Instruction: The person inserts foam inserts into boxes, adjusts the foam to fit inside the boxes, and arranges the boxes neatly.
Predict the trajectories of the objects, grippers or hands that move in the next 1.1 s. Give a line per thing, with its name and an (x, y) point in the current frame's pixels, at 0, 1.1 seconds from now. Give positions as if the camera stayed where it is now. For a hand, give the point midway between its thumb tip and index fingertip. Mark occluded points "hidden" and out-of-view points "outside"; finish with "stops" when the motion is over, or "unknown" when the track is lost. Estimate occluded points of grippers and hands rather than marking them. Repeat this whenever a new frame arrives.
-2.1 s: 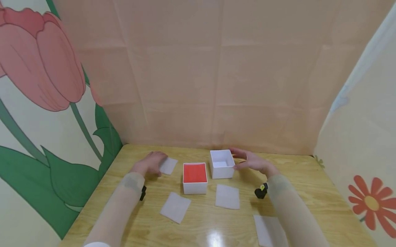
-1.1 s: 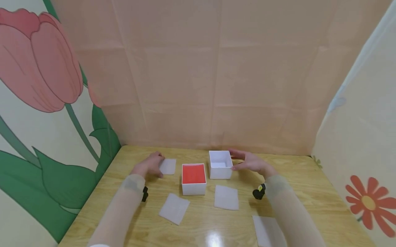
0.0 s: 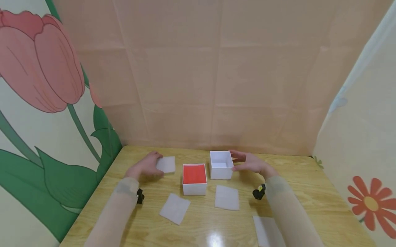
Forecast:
white foam square: (166, 164) (185, 156)
left hand: (171, 166) (188, 157)

